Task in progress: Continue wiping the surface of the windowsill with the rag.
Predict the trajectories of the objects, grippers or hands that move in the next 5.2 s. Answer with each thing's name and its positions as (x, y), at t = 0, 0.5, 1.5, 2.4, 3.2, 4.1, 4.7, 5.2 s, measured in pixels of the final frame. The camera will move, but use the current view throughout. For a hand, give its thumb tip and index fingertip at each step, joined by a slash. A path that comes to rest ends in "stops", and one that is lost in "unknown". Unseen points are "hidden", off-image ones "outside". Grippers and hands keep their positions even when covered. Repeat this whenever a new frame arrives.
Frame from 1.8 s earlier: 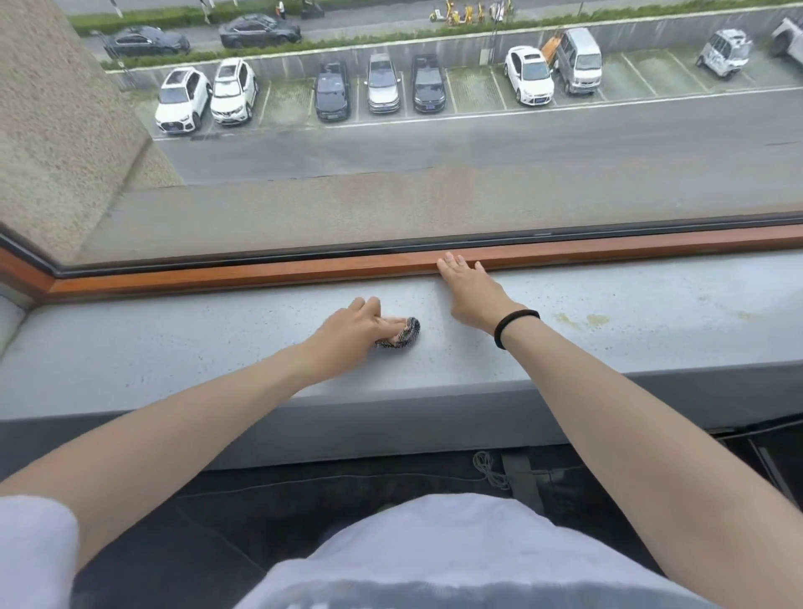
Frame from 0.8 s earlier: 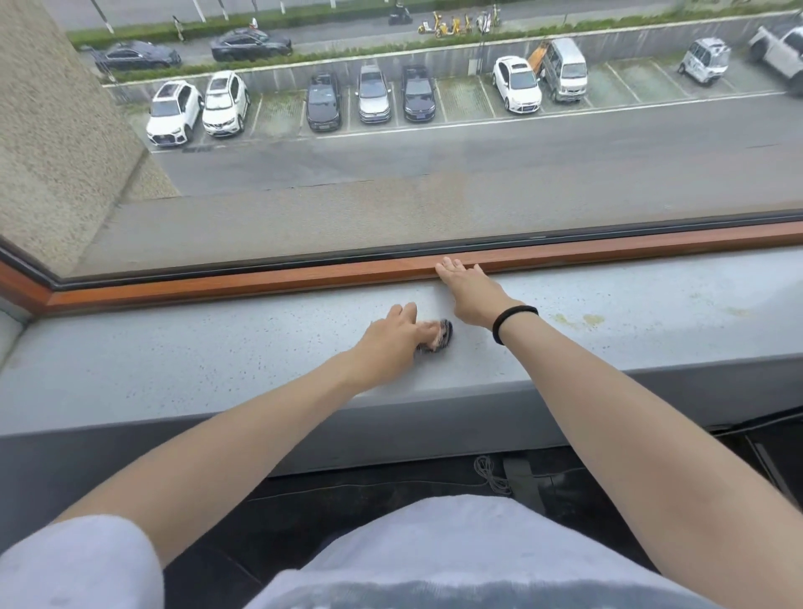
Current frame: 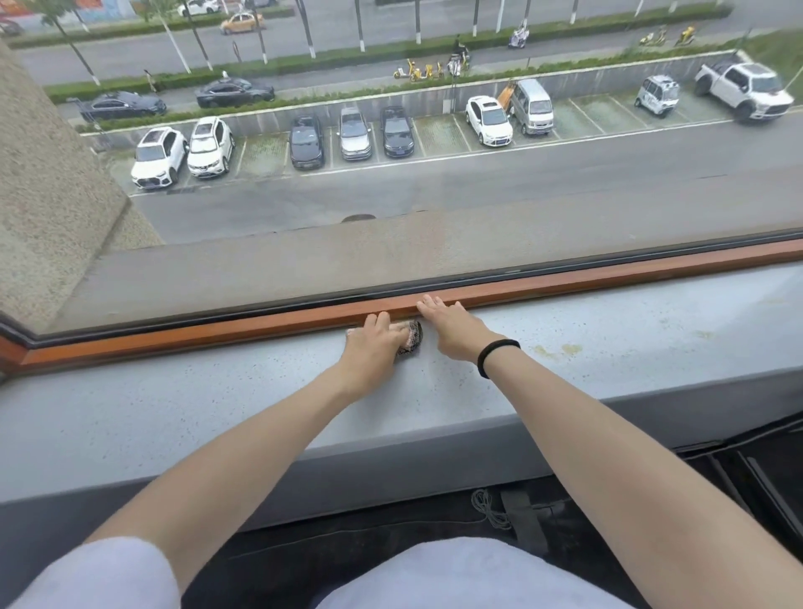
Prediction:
pinkish rag with dark patterned trim: (409, 338) (396, 378) (384, 381) (403, 379) (349, 415) (349, 407) (413, 357) (454, 342)
left hand: (383, 347)/(406, 334) (353, 381)/(394, 372) (348, 395)/(383, 378) (365, 384)/(404, 362) (325, 437)/(336, 410) (328, 430)/(337, 405) (401, 379)/(402, 355) (438, 354)/(446, 332)
right hand: (452, 324)/(419, 293) (451, 332)/(416, 301) (434, 344)/(417, 305) (442, 341)/(414, 304) (396, 378)/(406, 303) (403, 383)/(409, 308) (502, 324)/(504, 280) (531, 292)/(496, 265)

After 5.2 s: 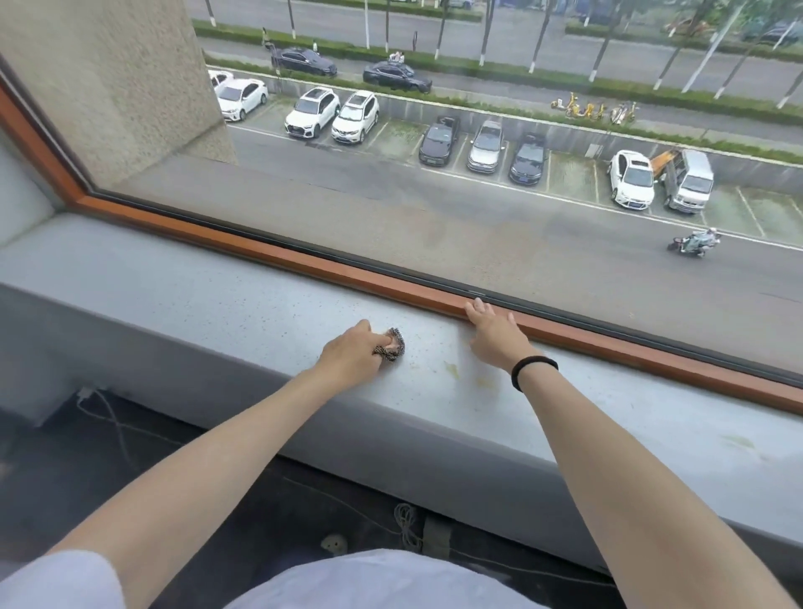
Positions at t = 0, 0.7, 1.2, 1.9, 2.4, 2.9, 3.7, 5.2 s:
pinkish rag with dark patterned trim: (391, 345) (351, 270) (398, 284) (495, 311) (495, 310) (434, 321) (374, 307) (406, 368)
left hand: (370, 347)/(392, 335) (332, 272)/(344, 262) (378, 286)/(393, 278) (475, 308)/(485, 311) (480, 311)/(489, 310) (420, 320)/(438, 311) (359, 307)/(375, 297) (375, 361)/(412, 358)
right hand: (485, 334)/(469, 297) (492, 340)/(470, 296) (491, 343)/(466, 299) (538, 358)/(542, 320) (524, 348)/(524, 314) (488, 345)/(495, 308) (495, 334)/(497, 306) (453, 353)/(481, 310)

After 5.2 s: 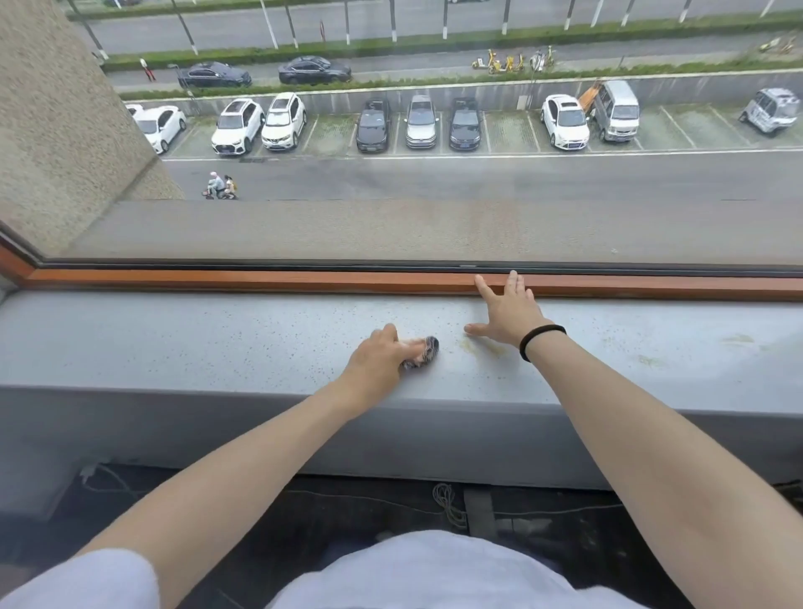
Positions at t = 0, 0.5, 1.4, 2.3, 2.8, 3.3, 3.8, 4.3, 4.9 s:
pinkish rag with dark patterned trim: (422, 353) (439, 335) (432, 349) (415, 329) (378, 299) (392, 299) (458, 304) (491, 371) (478, 321)
left hand: (386, 355)/(424, 341) (411, 334)/(442, 324) (397, 349)/(438, 344) (376, 322)/(417, 318) (347, 308)/(379, 287) (377, 308)/(393, 295) (434, 309)/(463, 297) (460, 364)/(497, 365) (448, 315)/(485, 309)
right hand: (465, 324)/(481, 271) (470, 320)/(483, 273) (490, 312)/(492, 270) (537, 301)/(521, 266) (546, 300)/(524, 265) (552, 302)/(529, 266) (553, 303)/(529, 269) (510, 322)/(527, 271) (534, 308)/(528, 269)

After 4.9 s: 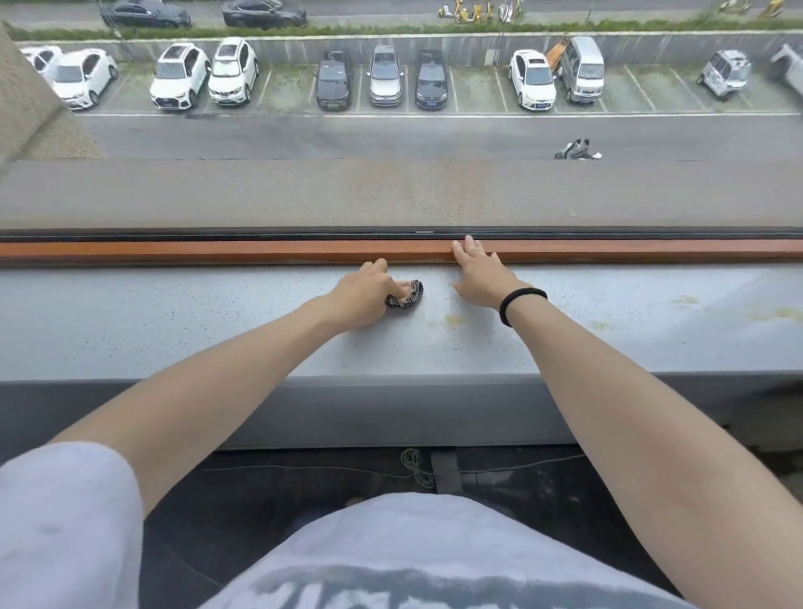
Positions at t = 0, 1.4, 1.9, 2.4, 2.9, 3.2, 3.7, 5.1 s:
pinkish rag with dark patterned trim: (405, 294) (420, 311) (440, 323) (429, 303) (419, 271) (410, 268) (405, 269) (424, 332)
left hand: (373, 289)/(413, 282) (382, 302)/(423, 301) (405, 314)/(447, 311) (391, 298)/(432, 289) (390, 277)/(424, 261) (376, 271)/(413, 257) (380, 277)/(410, 258) (393, 346)/(419, 328)
right hand: (462, 279)/(458, 238) (466, 276)/(462, 232) (469, 275)/(463, 229) (461, 275)/(461, 229) (470, 277)/(460, 228) (473, 275)/(459, 228) (471, 275)/(455, 229) (436, 281)/(454, 228)

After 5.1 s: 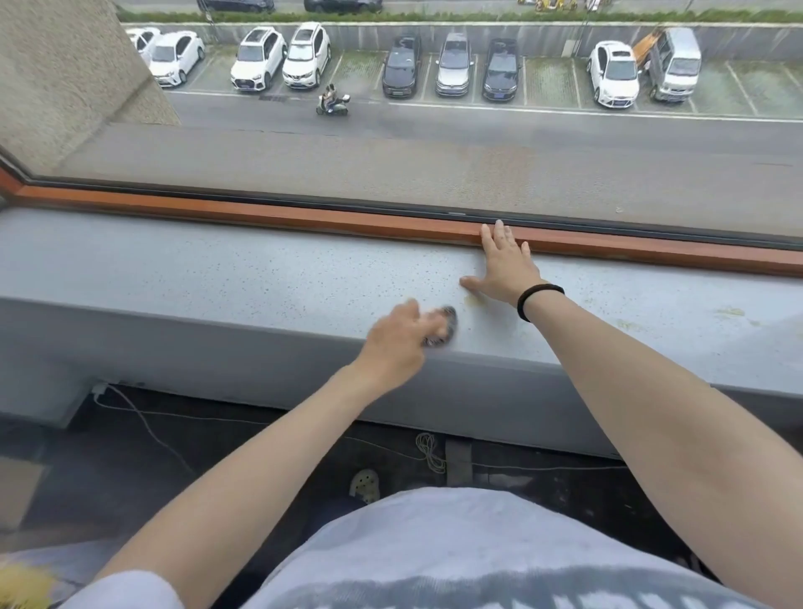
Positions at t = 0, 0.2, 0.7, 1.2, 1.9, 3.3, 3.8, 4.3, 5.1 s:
pinkish rag with dark patterned trim: (440, 326) (444, 317) (468, 291) (451, 316) (466, 309) (471, 317) (469, 297) (462, 268) (471, 261)
left hand: (407, 335)/(436, 321) (408, 320)/(448, 307) (435, 291)/(474, 280) (413, 307)/(457, 303) (431, 302)/(471, 295) (417, 315)/(448, 313) (429, 290)/(455, 290) (426, 268)/(444, 265) (443, 261)/(456, 252)
right hand: (461, 277)/(487, 223) (480, 262)/(491, 224) (528, 260)/(506, 229) (520, 265)/(497, 227) (524, 264)/(498, 224) (515, 263)/(494, 225) (515, 263)/(493, 227) (509, 263)/(489, 228) (517, 265)/(493, 231)

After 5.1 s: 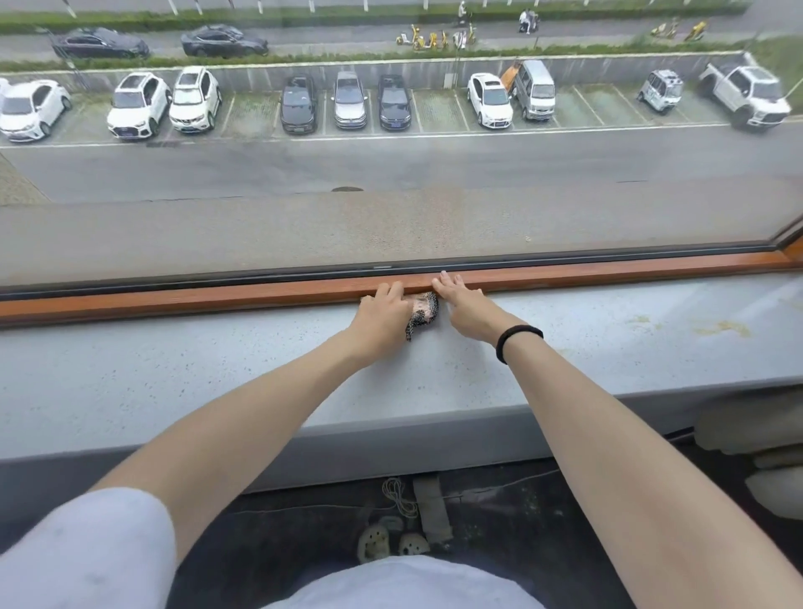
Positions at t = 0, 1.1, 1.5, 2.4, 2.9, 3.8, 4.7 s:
pinkish rag with dark patterned trim: (422, 311) (434, 362) (414, 357) (452, 341) (450, 330) (457, 335) (479, 336)
left hand: (395, 316)/(404, 305) (418, 372)/(422, 354) (401, 390)/(403, 370) (435, 372)/(442, 358) (423, 333)/(450, 313) (431, 340)/(460, 325) (474, 314)/(489, 321)
right hand: (465, 308)/(435, 277) (455, 330)/(437, 287) (480, 403)/(469, 316) (476, 367)/(467, 296) (481, 363)/(471, 292) (492, 360)/(481, 291) (498, 354)/(493, 306)

